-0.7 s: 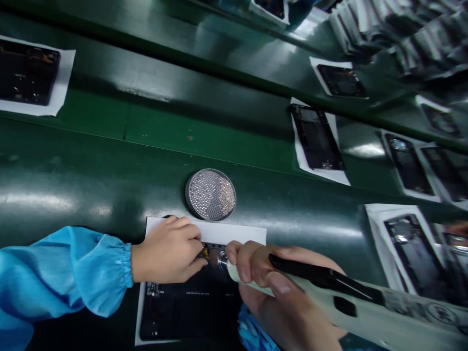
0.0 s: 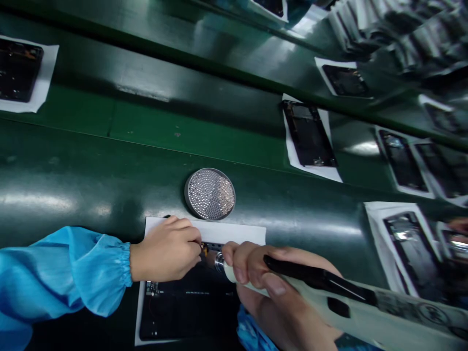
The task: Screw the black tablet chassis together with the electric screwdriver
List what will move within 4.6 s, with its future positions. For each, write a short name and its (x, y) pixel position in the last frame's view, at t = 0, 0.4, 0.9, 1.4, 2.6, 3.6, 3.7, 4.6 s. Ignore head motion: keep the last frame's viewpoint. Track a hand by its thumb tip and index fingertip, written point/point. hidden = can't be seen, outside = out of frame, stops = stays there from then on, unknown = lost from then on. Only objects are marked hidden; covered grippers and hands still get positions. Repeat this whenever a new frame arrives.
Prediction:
white electric screwdriver: (338, 309) (352, 286) (351, 280) (334, 279) hidden (316, 192) (317, 193) (293, 274)
left hand: (201, 258)/(190, 258) (199, 248)/(190, 250) (203, 249)/(193, 249) (202, 253)/(193, 251) (200, 259)/(201, 244) (202, 266)/(203, 245) (202, 265)/(203, 244) (203, 277)/(198, 246)
right hand: (271, 276)/(281, 256) (274, 254)/(295, 241) (274, 252)/(294, 239) (265, 254)/(282, 237) unknown

